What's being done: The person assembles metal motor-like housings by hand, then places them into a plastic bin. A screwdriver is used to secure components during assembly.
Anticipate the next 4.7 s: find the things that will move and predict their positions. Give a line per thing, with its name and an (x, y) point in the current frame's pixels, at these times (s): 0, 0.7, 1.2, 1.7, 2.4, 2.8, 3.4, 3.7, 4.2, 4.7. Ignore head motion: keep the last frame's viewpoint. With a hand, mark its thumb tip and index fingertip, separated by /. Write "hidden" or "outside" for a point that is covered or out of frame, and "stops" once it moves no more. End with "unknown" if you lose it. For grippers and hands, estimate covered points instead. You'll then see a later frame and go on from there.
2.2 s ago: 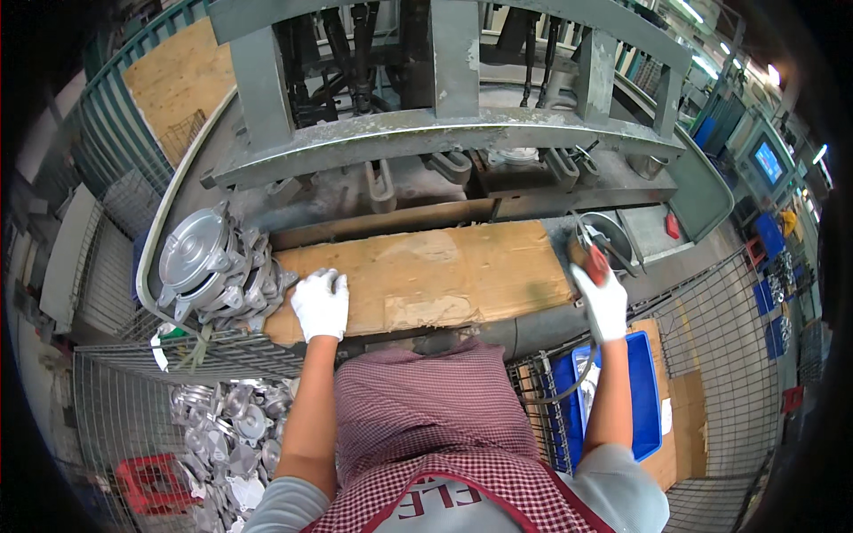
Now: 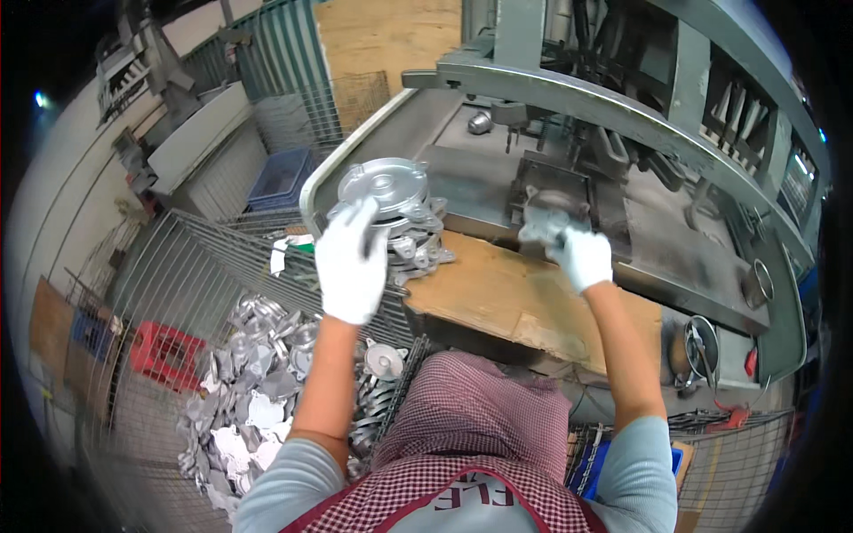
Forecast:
red air blow gun: (732, 420) (732, 420) (732, 420) (732, 407) (609, 371) (591, 335) (633, 351) (666, 391) (742, 407) (734, 410)
round metal housing: (548, 224) (564, 320) (564, 320) (564, 320) (562, 319) (563, 319) (566, 320) (561, 318) (587, 364) (629, 427)
round metal housing: (384, 187) (522, 203) (527, 177) stops
left hand: (384, 233)/(374, 204) (528, 229)/(515, 219) (535, 224)/(525, 199) (516, 295)/(523, 261) (538, 351)/(537, 301) (544, 350)/(531, 291) (537, 347)/(536, 305) (532, 351)/(526, 319) (542, 405)/(548, 364) (574, 461)/(602, 412)
right hand: (550, 253)/(563, 244) (590, 388)/(603, 388) (649, 430)/(658, 429) (718, 399)/(719, 409) (598, 384)/(619, 382) (579, 347)/(598, 344) (618, 363)/(636, 364) (642, 402)/(655, 388) (737, 401)/(741, 418) (626, 414)/(621, 392)

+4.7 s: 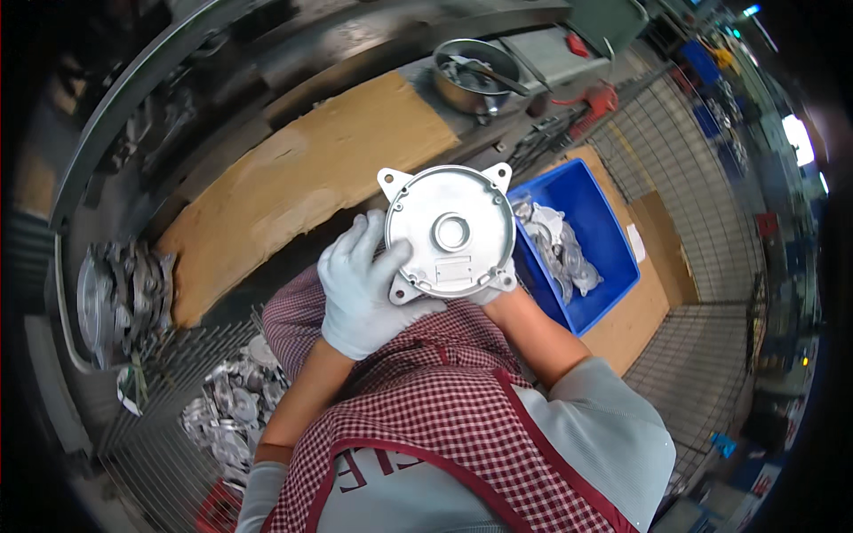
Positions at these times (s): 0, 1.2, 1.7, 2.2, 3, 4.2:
dark-handled brush: (497, 77) (497, 77) (484, 60) (285, 76) (428, 30) hidden
left hand: (437, 308)/(404, 243) (226, 227)/(216, 225) (228, 226)/(218, 223) (229, 227)/(223, 227) (225, 229)/(219, 227) (286, 385)/(276, 383)
right hand: (449, 209)/(423, 192) (492, 147)/(502, 135) (491, 75)/(493, 61) (315, 88)/(321, 68) (451, 35)/(460, 32) (509, 109)/(533, 92)

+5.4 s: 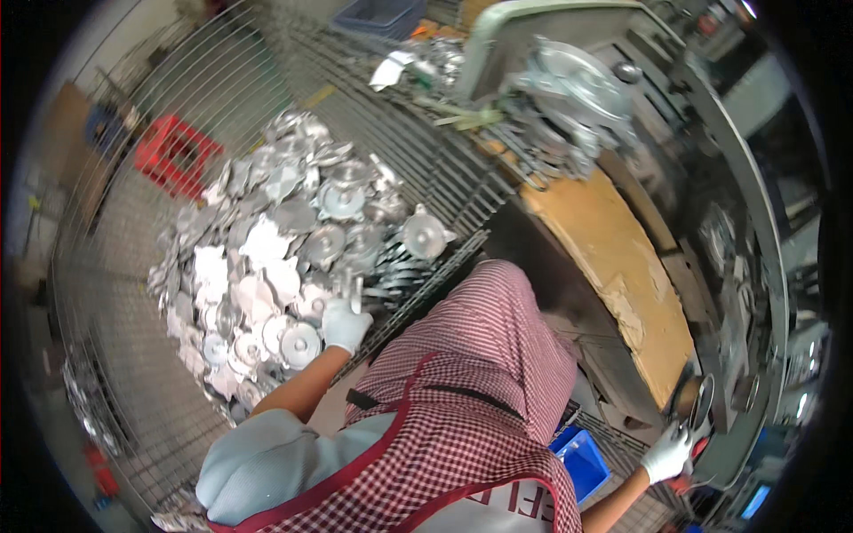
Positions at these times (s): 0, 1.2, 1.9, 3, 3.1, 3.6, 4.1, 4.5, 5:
round metal housing: (357, 294) (627, 342) (635, 374) (604, 365) (573, 367) (599, 71) (606, 82) stops
round metal housing: (346, 293) (581, 371) (514, 253) (521, 284) (501, 284) (350, 200) (400, 7) hidden hidden
left hand: (365, 309)/(351, 298) (573, 345)/(570, 301) (499, 241)/(510, 241) (496, 260)/(503, 255) (472, 263)/(481, 253) (322, 226)/(337, 212) (381, 0)/(387, 3) outside (608, 234)/(623, 214)
right hand: (679, 423)/(684, 429) (638, 380)/(622, 342) (594, 374)/(633, 365) (642, 399)/(624, 351) (600, 384)/(587, 352) (646, 107)/(618, 111) (615, 333)/(603, 349) (618, 416)/(609, 417) (690, 414)/(697, 426)

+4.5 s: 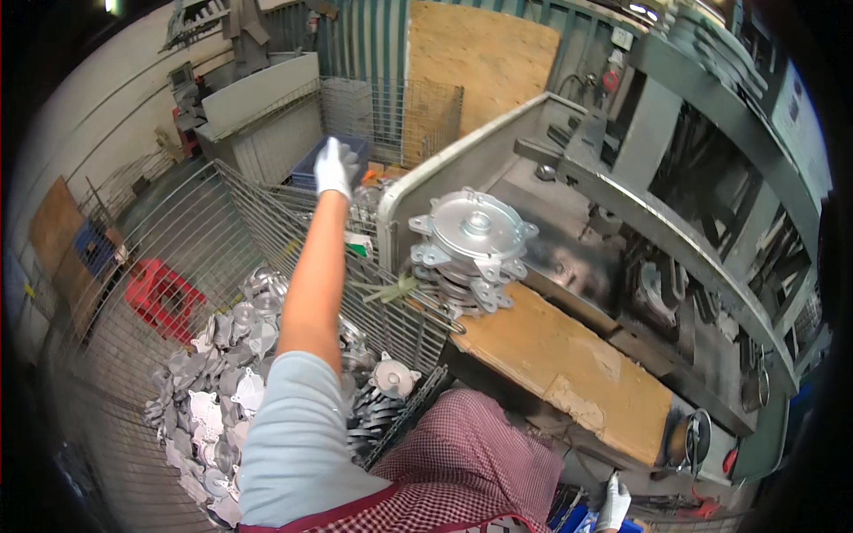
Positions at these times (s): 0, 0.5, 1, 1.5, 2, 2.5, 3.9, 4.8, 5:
dark-handled brush: hidden (699, 430) (733, 340) (739, 377) (707, 426) hidden hidden (695, 434) (695, 434)
left hand: (321, 138)/(332, 141) (510, 349)/(520, 327) (533, 331)/(526, 322) (531, 331)/(527, 322) (538, 335)/(533, 326) (541, 338)/(536, 331) (540, 338)/(536, 330) (522, 315)/(515, 304) (516, 312)/(510, 296)
right hand: (615, 472)/(610, 475) (691, 433)/(706, 436) (729, 362)/(734, 360) (739, 380)/(739, 382) (698, 435)/(708, 428) (627, 266)/(633, 259) (572, 265)/(575, 263) (696, 445)/(708, 449) (691, 457)/(697, 458)

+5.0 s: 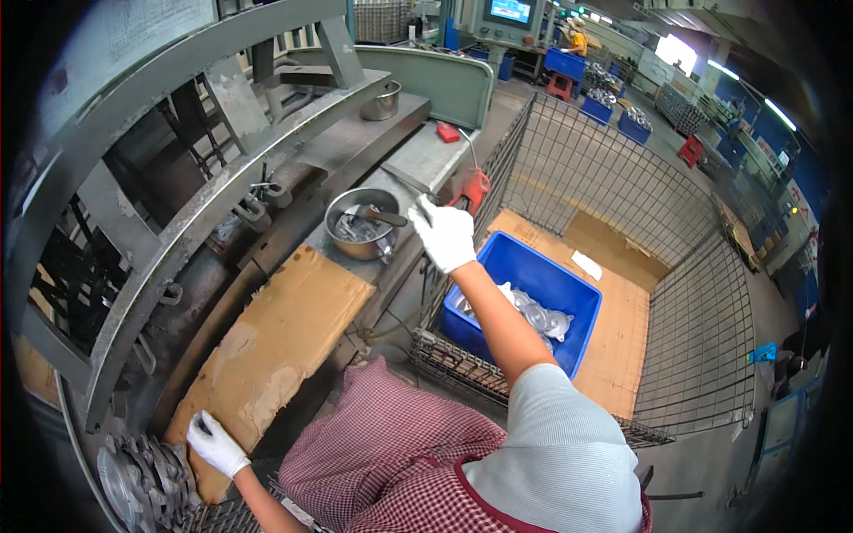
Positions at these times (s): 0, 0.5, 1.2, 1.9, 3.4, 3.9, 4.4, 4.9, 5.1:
red air blow gun: (475, 191) (475, 191) (466, 186) (300, 217) hidden (457, 210) stops
round metal housing: (228, 211) (228, 211) (228, 211) (228, 211) (228, 211) (148, 318) (163, 362) (264, 394) (267, 394)
round metal housing: (120, 488) (120, 488) (120, 488) (120, 488) (120, 488) (120, 488) (118, 487) (154, 362) (143, 337)
left hand: (205, 416)/(193, 415) (202, 419)/(189, 415) (208, 428)/(203, 429) (213, 418)/(209, 421) (244, 462)/(235, 458) (159, 524)/(133, 517) (134, 459)/(124, 464) (174, 380)/(168, 379) (150, 359)/(150, 355)
right hand: (412, 220)/(420, 206) (413, 220)/(419, 221) (420, 209)/(435, 193) (305, 230)/(317, 206) (437, 184)/(468, 164) (164, 354)/(159, 321) (185, 385)/(182, 378) (309, 404)/(299, 383) (361, 359)/(354, 337)

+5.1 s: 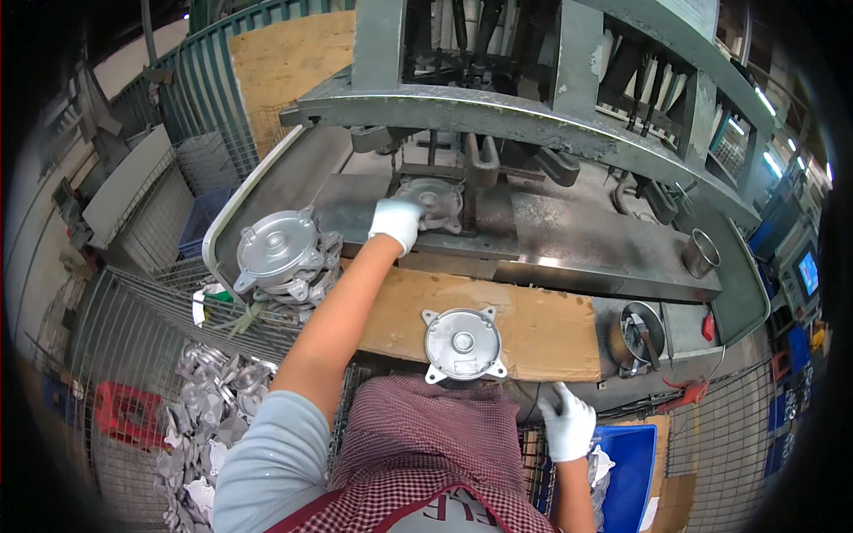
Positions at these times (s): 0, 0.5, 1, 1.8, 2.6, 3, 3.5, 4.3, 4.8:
red air blow gun: (690, 393) (690, 393) (632, 353) (508, 383) (588, 389) (718, 361) (690, 394) stops
round metal housing: (462, 344) (462, 344) (463, 339) (464, 337) (460, 340) (476, 378) (526, 408) hidden hidden
left hand: (414, 218)/(416, 216) (442, 241)/(432, 215) (450, 381)/(432, 328) (450, 374)/(428, 322) (442, 377)/(431, 347) (447, 416)/(439, 389) (488, 448)/(489, 410) (330, 429)/(321, 419) (329, 471)/(319, 468)
right hand: (541, 403)/(558, 387) (686, 393)/(698, 408) (612, 363)/(625, 349) (505, 399)/(531, 391) (575, 399)/(587, 376) (703, 353)/(712, 354) (599, 421)/(574, 417) (603, 454)/(606, 452) (654, 383)/(666, 370)

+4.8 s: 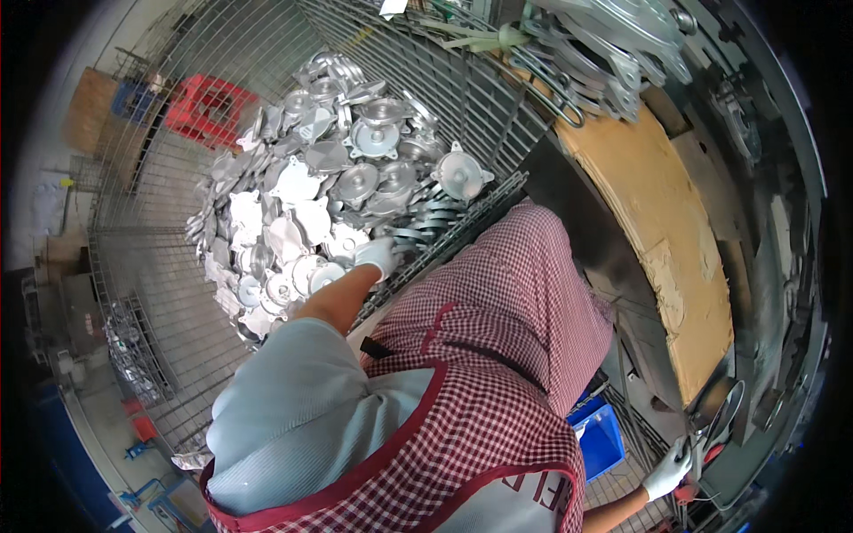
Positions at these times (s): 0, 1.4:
left hand: (403, 255)/(394, 245) (450, 141)/(434, 135)

